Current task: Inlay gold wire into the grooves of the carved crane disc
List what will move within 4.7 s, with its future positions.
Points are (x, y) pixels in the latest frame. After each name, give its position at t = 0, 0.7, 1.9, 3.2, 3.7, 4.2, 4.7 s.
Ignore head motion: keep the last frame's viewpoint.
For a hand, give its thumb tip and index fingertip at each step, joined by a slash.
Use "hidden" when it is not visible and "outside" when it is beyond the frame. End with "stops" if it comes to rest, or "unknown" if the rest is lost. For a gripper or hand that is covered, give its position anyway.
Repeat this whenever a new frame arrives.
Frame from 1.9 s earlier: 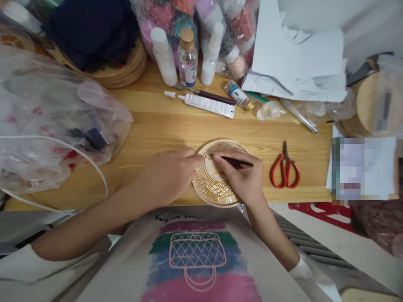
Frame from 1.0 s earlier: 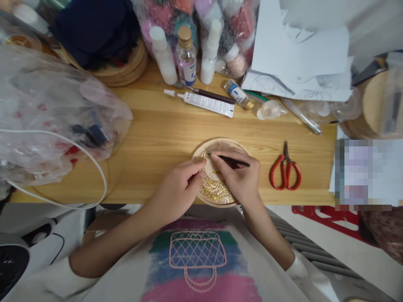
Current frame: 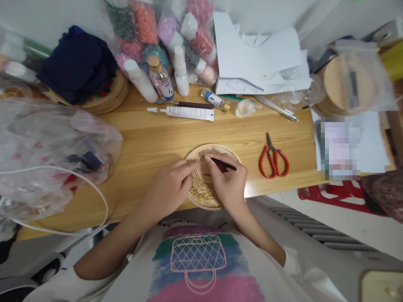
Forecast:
black tweezers: (221, 163) (249, 154) (251, 157) (239, 156) (229, 157) (226, 158) (223, 154)
right hand: (208, 158)/(202, 157) (231, 151)/(230, 149) (230, 155)/(231, 151) (220, 157)/(218, 154) (211, 159)/(208, 156) (209, 158)/(205, 157) (207, 159)/(201, 157)

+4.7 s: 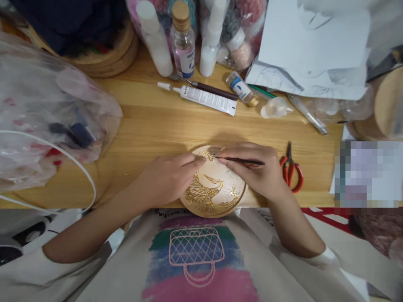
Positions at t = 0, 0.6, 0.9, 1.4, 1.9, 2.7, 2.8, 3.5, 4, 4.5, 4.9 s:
black tweezers: (241, 160) (238, 156) (238, 155) (247, 159) (248, 165) (241, 165) (240, 165) (239, 168) (235, 166) (234, 168) (231, 170)
right hand: (219, 161)/(213, 158) (217, 160)/(213, 156) (218, 160)/(213, 156) (225, 160)/(220, 156) (226, 161)/(225, 159) (220, 160)/(218, 157) (221, 160)/(218, 157) (221, 160)/(218, 159) (218, 157)/(215, 158) (218, 159)/(215, 159) (217, 161)/(212, 160)

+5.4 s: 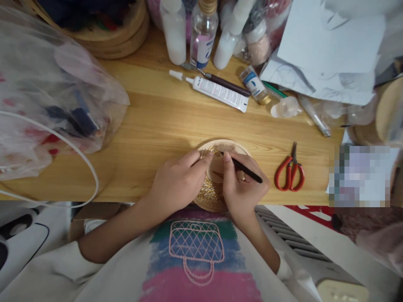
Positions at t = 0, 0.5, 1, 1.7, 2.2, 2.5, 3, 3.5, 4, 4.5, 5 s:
black tweezers: (242, 167) (243, 167) (244, 166) (238, 166) (235, 166) (235, 165) (236, 164) (249, 167) (245, 167) (245, 167) (250, 168)
left hand: (203, 165)/(211, 154) (202, 169)/(214, 160) (204, 171)/(217, 162) (191, 162)/(204, 148) (193, 161)/(204, 148) (194, 161)/(205, 148) (193, 162)/(205, 148) (193, 162)/(205, 148) (194, 161)/(205, 149) (194, 161)/(204, 149) (197, 162)/(205, 152)
right hand: (228, 157)/(222, 156) (227, 156)/(223, 155) (228, 156)/(223, 154) (225, 161)/(220, 155) (226, 158)/(218, 156) (226, 157)/(218, 155) (228, 156)/(219, 155) (228, 168)/(227, 161) (227, 165)/(223, 160) (227, 164)/(223, 160) (231, 165)/(228, 160)

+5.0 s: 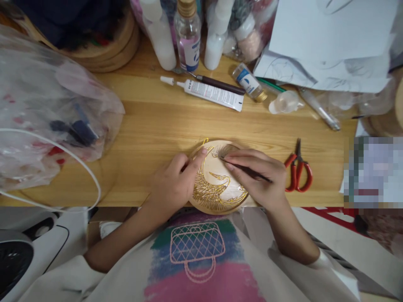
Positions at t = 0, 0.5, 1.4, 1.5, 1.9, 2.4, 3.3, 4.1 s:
black tweezers: (247, 169) (250, 170) (237, 168) (236, 168) (236, 167) (263, 175) (262, 173) (254, 195)
thin gold wire: (205, 141) (145, 195) (145, 196) (145, 196) (144, 195) hidden hidden (120, 207)
left hand: (192, 165)/(202, 155) (195, 166)/(206, 156) (200, 167)/(207, 158) (201, 167)/(208, 158) (202, 166)/(205, 159) (192, 164)/(197, 157) (197, 174)/(203, 171) (201, 189)/(208, 187)
right hand: (228, 167)/(223, 162) (229, 166)/(226, 160) (231, 170)/(214, 159) (230, 169)/(214, 161) (231, 168)/(214, 161) (247, 169)/(239, 159) (246, 164)/(242, 160) (232, 183)/(228, 182)

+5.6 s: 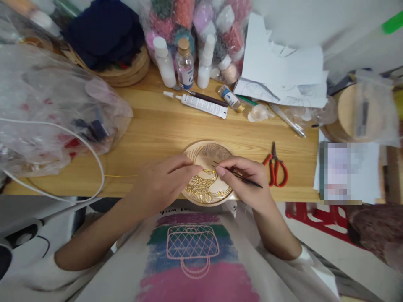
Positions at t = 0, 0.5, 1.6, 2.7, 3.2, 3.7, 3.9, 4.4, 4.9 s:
black tweezers: (239, 175) (244, 175) (237, 167) (240, 163) (238, 165) stops
thin gold wire: (129, 176) (128, 175) (139, 134) hidden hidden hidden hidden hidden hidden
left hand: (191, 171)/(200, 172) (191, 173)/(201, 171) (196, 149)/(190, 157) (194, 143)/(192, 149) (195, 142)/(194, 149) (196, 141)/(195, 148) (196, 141)/(194, 149) (193, 142)/(191, 148) (193, 142)/(188, 146)
right hand: (216, 170)/(215, 174) (220, 169)/(218, 173) (221, 160)/(217, 157) (224, 155)/(227, 148) (223, 158)/(227, 150) (223, 158)/(226, 151) (223, 158)/(226, 151) (222, 159)/(225, 150) (220, 163)/(226, 148)

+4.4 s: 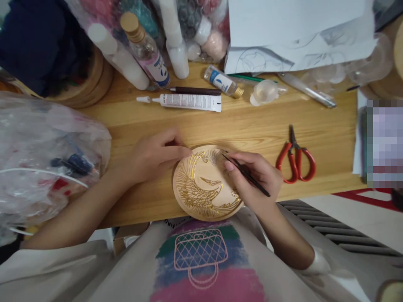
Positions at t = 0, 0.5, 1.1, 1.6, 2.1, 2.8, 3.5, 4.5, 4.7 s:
black tweezers: (247, 174) (245, 175) (230, 173) stops
left hand: (186, 153)/(188, 157) (187, 153)/(184, 155) (189, 151)/(180, 154) (190, 151)/(178, 153) (190, 151)/(179, 153) (189, 151)/(181, 153) (187, 151)/(192, 156) (185, 147)/(190, 153) (186, 149)/(189, 152)
right hand: (225, 167)/(227, 156) (225, 171)/(228, 154) (213, 170)/(207, 163) stops

